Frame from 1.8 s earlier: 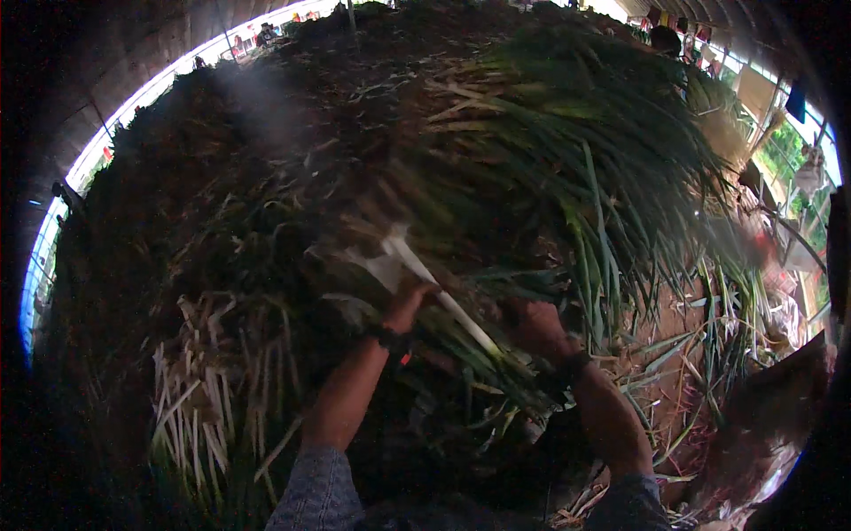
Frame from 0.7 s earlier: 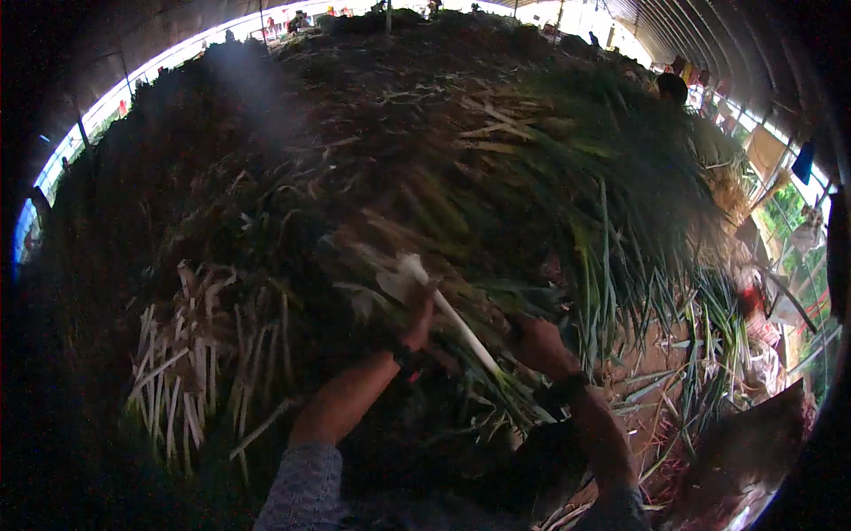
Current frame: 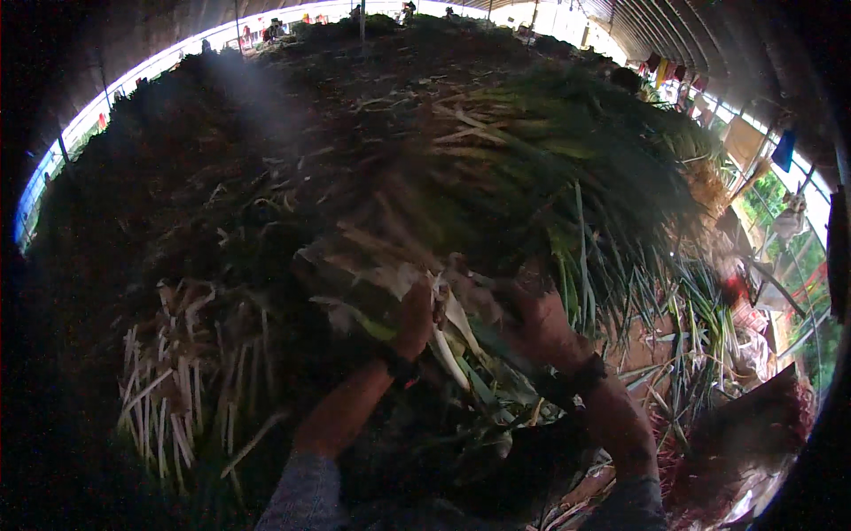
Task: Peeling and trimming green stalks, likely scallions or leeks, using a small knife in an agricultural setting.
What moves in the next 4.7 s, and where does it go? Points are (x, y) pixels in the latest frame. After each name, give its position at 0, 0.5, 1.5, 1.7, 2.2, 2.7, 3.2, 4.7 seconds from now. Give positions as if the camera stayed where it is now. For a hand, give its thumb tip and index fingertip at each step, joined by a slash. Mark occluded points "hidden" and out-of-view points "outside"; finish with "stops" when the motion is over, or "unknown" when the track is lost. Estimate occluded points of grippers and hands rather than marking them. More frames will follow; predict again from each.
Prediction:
small knife: (487, 291) (513, 259) (522, 287) (447, 273) (533, 274) (495, 238) (515, 265) (478, 346)
leek with white stalk: (455, 370) (467, 376) (452, 368) (445, 371) (446, 371) (434, 365) (442, 366) (465, 374)
left hand: (426, 283)/(442, 293) (448, 290)/(456, 304) (454, 302)/(456, 295) (444, 285)/(452, 295) (435, 284)/(445, 298) (425, 288)/(436, 288) (424, 278)/(442, 287) (414, 304)/(425, 301)
right hand: (497, 312)/(494, 284) (522, 285)/(527, 252) (548, 305)/(538, 281) (483, 291)/(477, 264) (542, 288)/(548, 268) (517, 286)/(518, 250) (535, 292)/(538, 270) (497, 364)/(494, 351)

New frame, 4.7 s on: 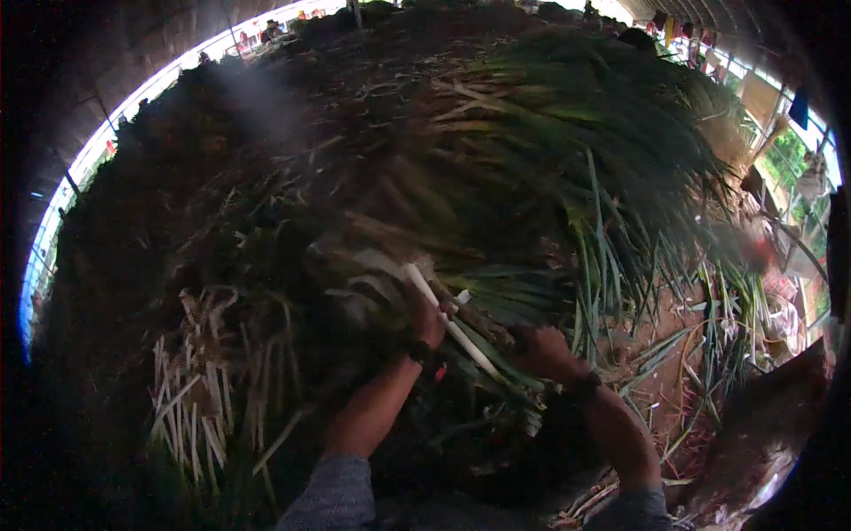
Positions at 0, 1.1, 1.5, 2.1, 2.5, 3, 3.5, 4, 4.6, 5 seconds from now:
small knife: (492, 329) (532, 344) (521, 343) (546, 338) (536, 330) (523, 334) (538, 333) (547, 322) (549, 316) (549, 307)
leek with white stalk: (481, 360) (120, 275) hidden hidden hidden hidden hidden hidden hidden hidden
long green leek leaf: hidden (468, 337) (468, 337) (475, 310) (380, 255) hidden hidden hidden hidden hidden
leek with white stalk: hidden hidden hidden hidden hidden (428, 275) (442, 273) (437, 265) (455, 238) (461, 245)
left hand: (423, 290)/(436, 286) (100, 207)/(96, 207) (287, 313)/(275, 265) (435, 321)/(458, 297) (287, 223)/(291, 205) (428, 301)/(423, 286) (428, 263)/(424, 261) (416, 264)/(423, 261) (440, 250)/(444, 243) (463, 263)/(467, 255)
right hand: (513, 348)/(510, 334) (538, 365)/(545, 352) (536, 354)/(539, 343) (566, 343)/(548, 332) (545, 345)/(540, 336) (531, 349)/(534, 336) (542, 353)/(548, 341) (554, 338)/(547, 329) (557, 337)/(562, 337) (554, 333)/(560, 324)

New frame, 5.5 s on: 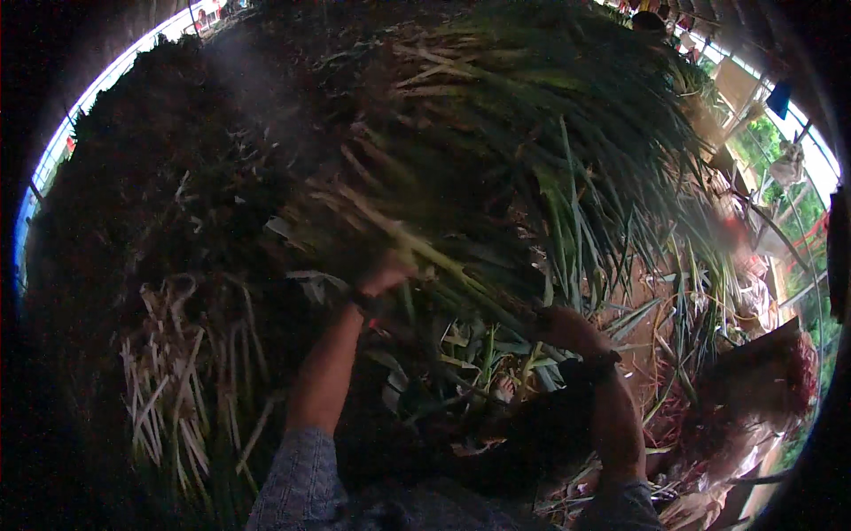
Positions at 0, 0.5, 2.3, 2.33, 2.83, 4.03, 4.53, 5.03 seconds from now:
small knife: (517, 309) (497, 307) (461, 262) (470, 263) (472, 270) (465, 269) (454, 273) (444, 278)
leek with white stalk: (428, 254) (421, 256) (423, 266) (433, 266) (432, 281) (437, 294) (441, 309) (440, 312)
left hand: (407, 265)/(400, 259) (409, 249)/(398, 237) (401, 243)/(398, 219) (408, 243)/(404, 221) (399, 239)/(401, 235) (407, 249)/(417, 256) (417, 267)/(410, 271) (419, 278)/(419, 279)
right hand: (527, 333)/(532, 317) (510, 324)/(510, 311) (482, 280)/(478, 267) (483, 280)/(478, 267) (481, 289)/(485, 278) (485, 295)/(484, 283) (477, 296)/(479, 286) (471, 298)/(472, 290)

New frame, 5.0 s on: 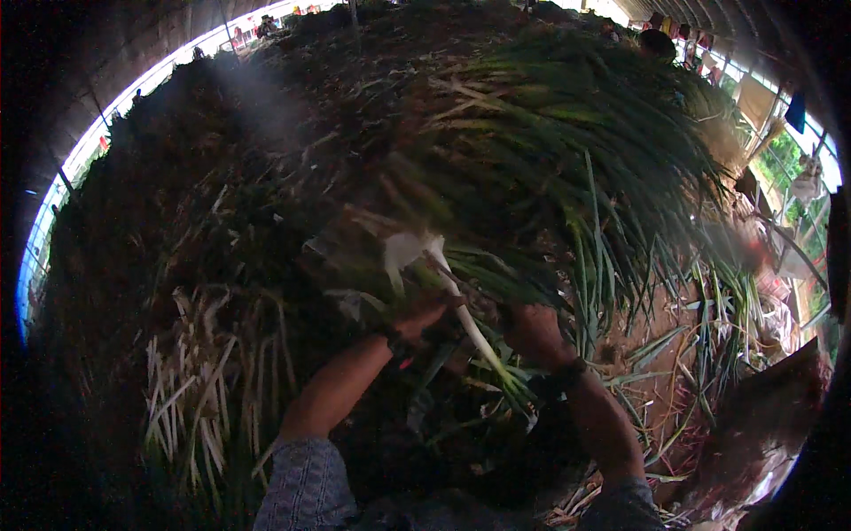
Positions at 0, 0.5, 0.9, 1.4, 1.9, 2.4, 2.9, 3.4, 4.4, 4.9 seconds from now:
small knife: (481, 301) (493, 304) (488, 307) (468, 306) (469, 317) (476, 300) (473, 313) (505, 342) (507, 326) (509, 318)
leek with white stalk: (475, 333) (467, 334) (463, 331) (463, 317) (455, 318) (466, 298) (464, 314) (299, 248) hidden hidden
strip of white leek skin: hidden hidden hidden (422, 255) (291, 146) (260, 257) (260, 257) hidden hidden hidden
left hand: (458, 299)/(458, 301) (449, 298)/(458, 305) (443, 288)/(442, 292) (425, 258)/(427, 260) (309, 156)/(315, 167) (452, 297)/(433, 265) (463, 327)/(468, 323) (239, 197)/(240, 183) (369, 265)/(371, 262) (398, 259)/(404, 253)
right hand: (506, 322)/(507, 314) (508, 323)/(510, 313) (504, 326)/(507, 317) (472, 335)/(472, 310) (483, 342)/(491, 330) (483, 328)/(491, 317) (481, 338)/(489, 321) (512, 358)/(519, 344) (509, 337)/(501, 327) (518, 334)/(525, 321)

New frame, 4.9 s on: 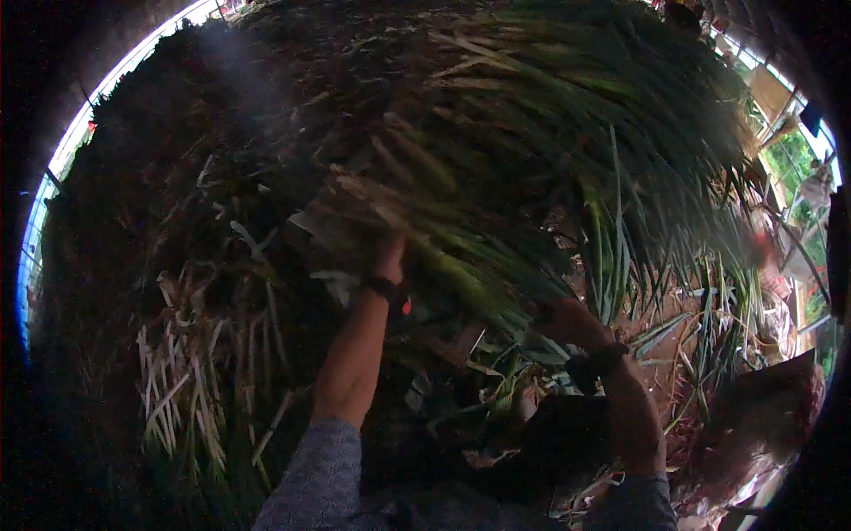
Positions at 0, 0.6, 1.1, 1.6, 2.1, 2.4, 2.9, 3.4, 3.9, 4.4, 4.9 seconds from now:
small knife: (527, 309) (524, 315) (497, 304) (494, 285) (491, 305) (485, 299) (494, 296) (512, 310) (515, 315) (497, 326) (496, 324)
leek with white stalk: (432, 255) (433, 275) (430, 274) (429, 288) (419, 265) (424, 268) (443, 261) (434, 262) (438, 252) (426, 257) (432, 265)
thin green leek: hidden (473, 251) (468, 257) (499, 223) (487, 225) stops
left hand: (409, 234)/(416, 226) (405, 249)/(399, 226) (391, 265)/(388, 241) (403, 276)/(406, 259) (380, 234)/(386, 222) (404, 254)/(402, 235) (407, 234)/(409, 217) (403, 223)/(406, 208) (402, 246)/(409, 208) (394, 215)/(394, 211) (418, 229)/(404, 216)
right hand: (536, 329)/(543, 314) (531, 330)/(529, 313) (505, 314)/(509, 306) (498, 285)/(498, 272) (510, 319)/(513, 304) (500, 315)/(503, 297) (511, 318)/(515, 297) (524, 321)/(531, 314) (524, 331)/(528, 313) (513, 340)/(514, 330) (518, 341)/(526, 333)

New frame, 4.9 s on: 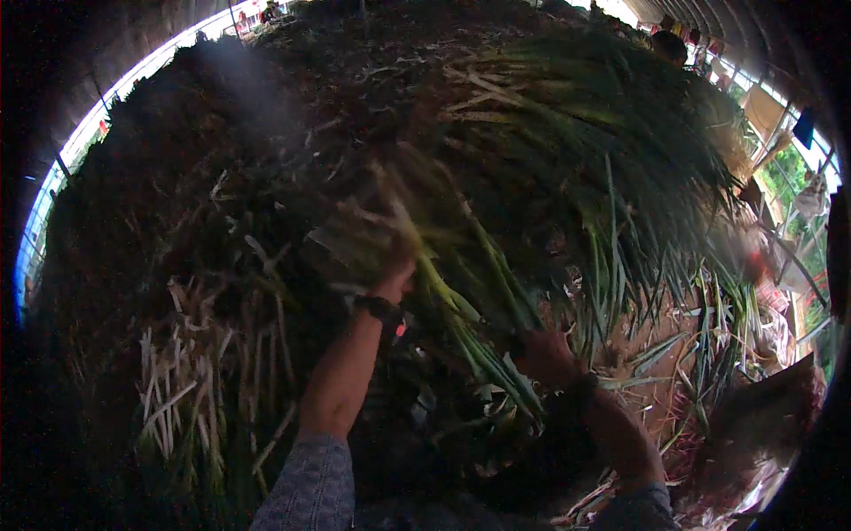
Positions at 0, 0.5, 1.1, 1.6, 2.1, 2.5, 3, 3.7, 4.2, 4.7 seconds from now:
small knife: (497, 336) (513, 331) (513, 334) (499, 321) (482, 295) (499, 295) (491, 291) (489, 284) (495, 293) (489, 304)
leek with white stalk: (435, 284) (445, 292) (422, 286) (431, 284) (437, 271) (457, 277) (467, 297) (472, 305) (461, 306) (463, 316)
left hand: (422, 250)/(407, 238) (437, 291)/(442, 266) (395, 262)/(397, 240) (411, 262)/(407, 263) (424, 251)/(417, 225) (442, 236)/(437, 226) (441, 247)/(440, 255) (446, 270)/(451, 264) (425, 252)/(433, 246) (412, 260)/(423, 252)
right hand: (519, 350)/(525, 343) (522, 350)/(524, 339) (523, 350)/(526, 338) (511, 337)/(512, 327) (510, 316)/(510, 308) (515, 313)/(516, 304) (507, 319)/(515, 304) (508, 312)/(513, 301) (523, 319)/(521, 308) (515, 320)/(517, 313)

